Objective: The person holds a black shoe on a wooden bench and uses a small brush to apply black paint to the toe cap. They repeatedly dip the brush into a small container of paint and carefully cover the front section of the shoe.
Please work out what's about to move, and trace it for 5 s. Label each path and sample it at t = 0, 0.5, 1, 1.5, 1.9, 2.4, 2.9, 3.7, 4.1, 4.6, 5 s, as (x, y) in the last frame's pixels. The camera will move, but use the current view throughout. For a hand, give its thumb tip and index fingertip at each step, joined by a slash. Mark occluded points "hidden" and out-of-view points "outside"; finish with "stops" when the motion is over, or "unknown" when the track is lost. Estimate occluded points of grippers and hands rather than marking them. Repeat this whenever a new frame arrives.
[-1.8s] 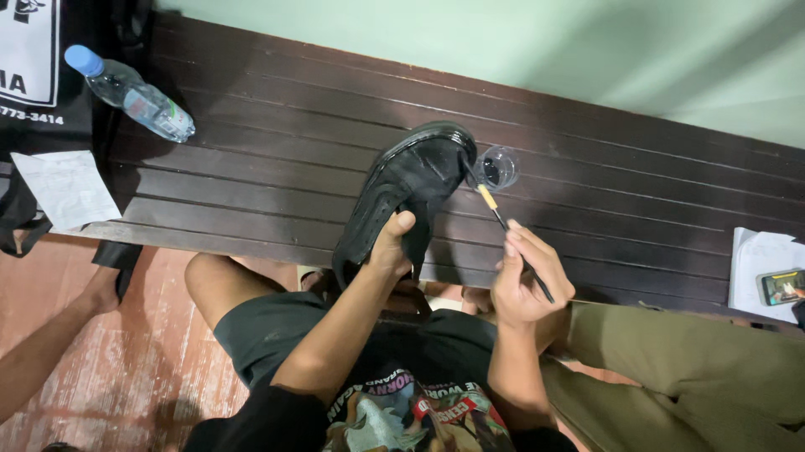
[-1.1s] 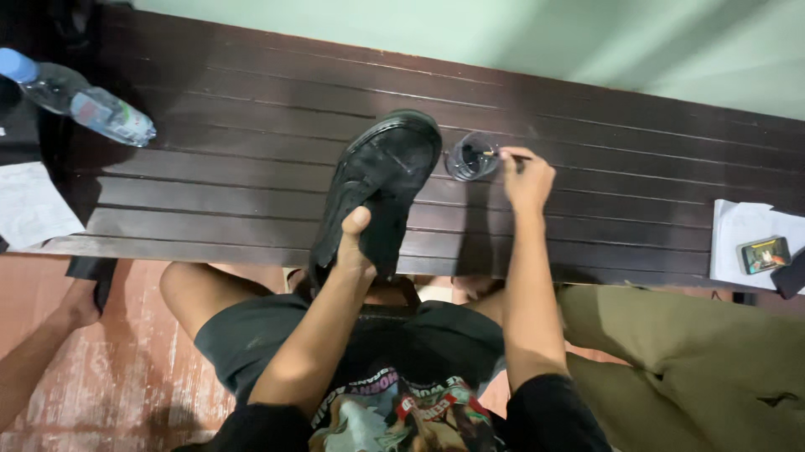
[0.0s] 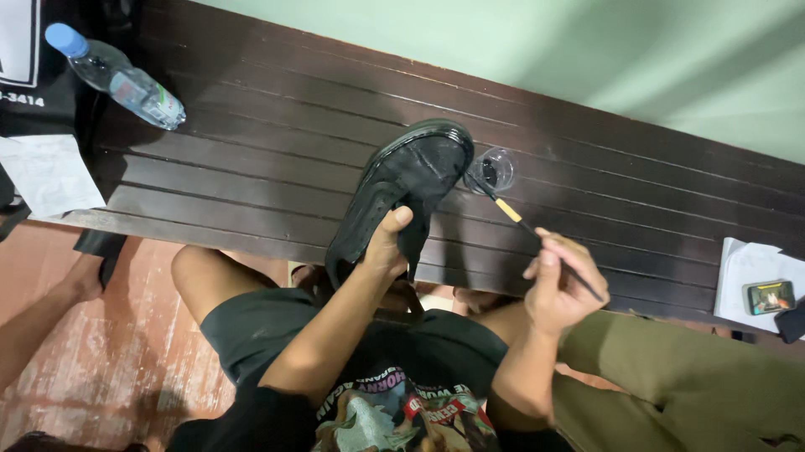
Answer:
small black paintbrush with yellow band: (533, 231) (513, 229) (506, 242) (498, 255) (503, 254) (517, 246) (501, 239) (491, 249) (489, 251) (495, 240) (488, 254)
left hand: (404, 199)/(423, 179) (407, 200)/(427, 182) (405, 199)/(432, 191) (400, 200)/(430, 196) (396, 194)/(427, 192) (390, 187)/(423, 182) (410, 202)/(435, 192) (430, 211)/(443, 189) (431, 210)/(442, 187) (428, 210)/(439, 189) (416, 203)/(433, 190)
right hand: (545, 247)/(547, 243) (519, 237)/(517, 237) (512, 251)/(508, 255) (501, 263)/(497, 266) (508, 260)/(504, 265) (520, 254)/(515, 256) (504, 247)/(497, 251) (493, 255)/(485, 262) (491, 259)/(484, 266) (498, 251)/(491, 256) (491, 260)/(481, 267)

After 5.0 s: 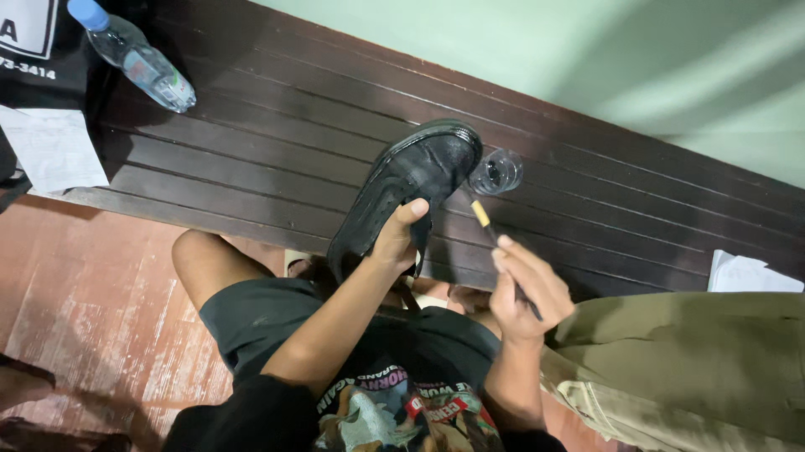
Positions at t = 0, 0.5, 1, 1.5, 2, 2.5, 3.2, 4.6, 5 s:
small black paintbrush with yellow band: (499, 247) (495, 243) (498, 251) (521, 254) (504, 243) (485, 238) (496, 243) (504, 246) (520, 256)
left hand: (426, 197)/(442, 186) (411, 186)/(443, 184) (393, 178)/(430, 176) (390, 168)/(430, 167) (402, 184)/(436, 183) (411, 197)/(443, 198) (434, 213)/(446, 195) (403, 214)/(430, 206) (425, 222)/(446, 192)
right hand: (503, 253)/(492, 259) (499, 254)/(489, 257) (506, 260)/(496, 267) (527, 261)/(522, 264) (513, 256)/(508, 256) (485, 241)/(476, 246) (499, 250)/(488, 255) (506, 263)/(499, 267) (524, 275)/(520, 272)

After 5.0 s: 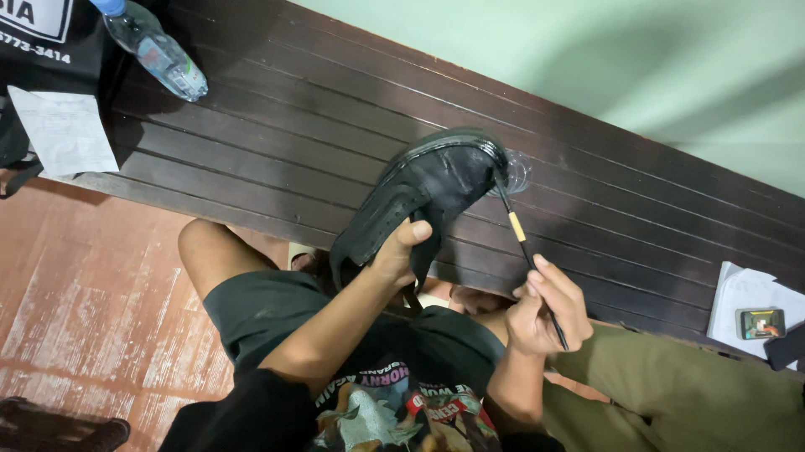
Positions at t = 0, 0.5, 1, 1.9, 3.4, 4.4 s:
black shoe: (411, 201) (409, 202) (407, 205) (410, 211) (433, 210) (431, 205)
small black paintbrush with yellow band: (530, 259) (529, 256) (519, 250) (503, 252) (524, 278) (520, 276)
left hand: (434, 221)/(456, 191) (437, 220)/(455, 189) (464, 250)/(465, 222) (475, 270)/(479, 227) (428, 207)/(453, 194) (416, 199)/(440, 190)
right hand: (532, 278)/(529, 275) (532, 273)/(527, 272) (520, 260)/(512, 263) (504, 264)/(500, 264) (528, 287)/(522, 288) (525, 284)/(518, 286)

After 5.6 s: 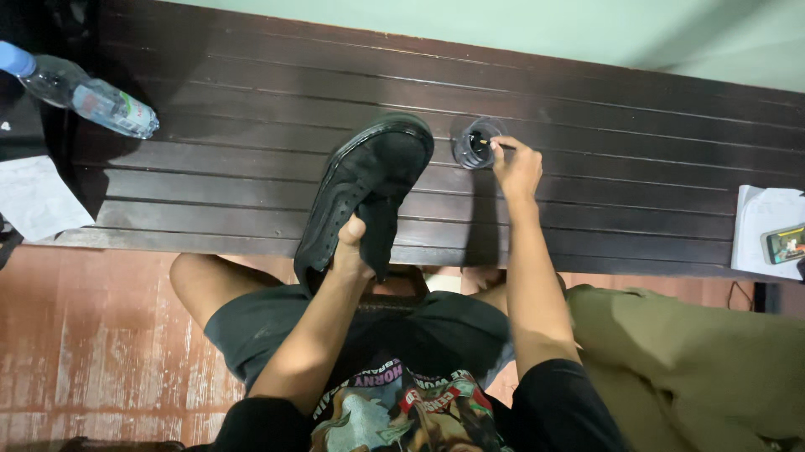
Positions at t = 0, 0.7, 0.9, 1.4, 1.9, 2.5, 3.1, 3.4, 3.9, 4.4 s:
small black paintbrush with yellow band: (498, 146) (549, 194) (522, 228) (486, 222) (489, 225) (479, 223) (487, 236) (487, 239) (483, 230) (491, 227)
left hand: (358, 212)/(380, 193) (422, 243)/(421, 182) (427, 249)/(425, 177) (416, 243)/(421, 181) (403, 240)/(419, 184) (392, 222)/(421, 184) (387, 213)/(415, 183) (385, 208)/(408, 175) (383, 210)/(405, 180) (375, 203)/(409, 185)
right hand: (496, 146)/(492, 143) (567, 199)/(568, 194) (548, 238)/(547, 232) (512, 233)/(511, 227) (507, 228)/(507, 223) (493, 228)/(491, 224) (499, 243)/(497, 243) (494, 241)/(493, 241) (501, 237)/(499, 231) (510, 230)/(509, 224)

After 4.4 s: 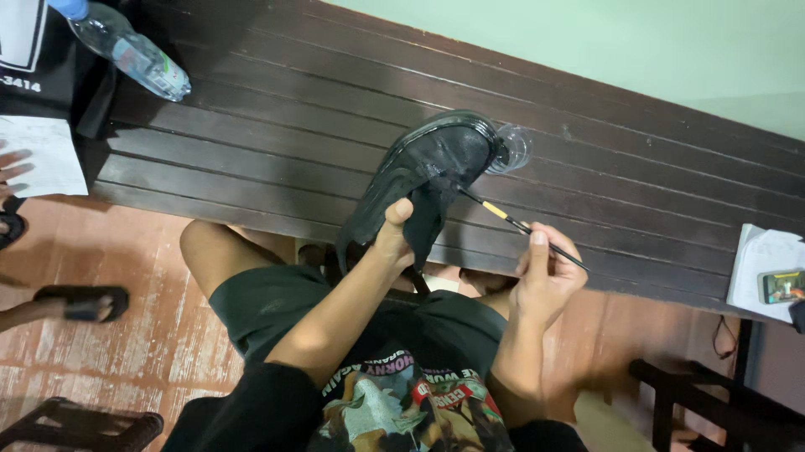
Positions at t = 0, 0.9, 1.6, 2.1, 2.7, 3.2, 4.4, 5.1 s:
small black paintbrush with yellow band: (519, 227) (516, 226) (515, 234) (507, 232) (502, 234) (510, 236) (501, 242) (488, 239)
left hand: (409, 190)/(441, 178) (412, 180)/(448, 164) (422, 195)/(447, 177) (432, 205)/(452, 186) (463, 229)/(464, 199) (465, 232)/(466, 196) (443, 215)/(457, 189) (449, 220)/(465, 192)
right hand: (538, 233)/(538, 227) (534, 231)/(534, 227) (523, 238)/(521, 235) (517, 237)/(514, 238) (509, 233)/(505, 235) (519, 240)/(517, 239) (507, 247)/(501, 253) (487, 243)/(478, 248)

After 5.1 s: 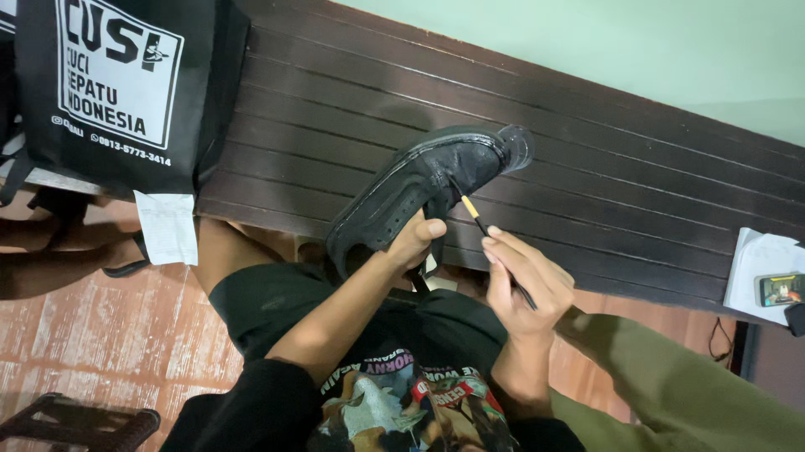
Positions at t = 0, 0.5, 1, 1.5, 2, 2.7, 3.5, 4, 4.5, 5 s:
small black paintbrush with yellow band: (491, 239) (501, 241) (505, 245) (496, 247) (501, 251) (495, 248) (497, 248) (497, 261) (494, 260) (484, 256)
left hand: (450, 220)/(467, 192) (436, 209)/(461, 185) (437, 207)/(465, 188) (439, 215)/(468, 198) (441, 213)/(464, 189) (465, 227)/(477, 199) (469, 234)/(473, 199) (417, 186)/(457, 186) (411, 176)/(457, 181) (416, 180)/(460, 183)
right hand: (489, 243)/(480, 247) (505, 245)/(494, 252) (504, 249)/(494, 253) (497, 248)/(488, 256) (501, 252)/(491, 256) (497, 251)/(484, 258) (503, 255)/(485, 258) (502, 265)/(483, 274) (494, 262)/(482, 272) (488, 254)/(470, 265)

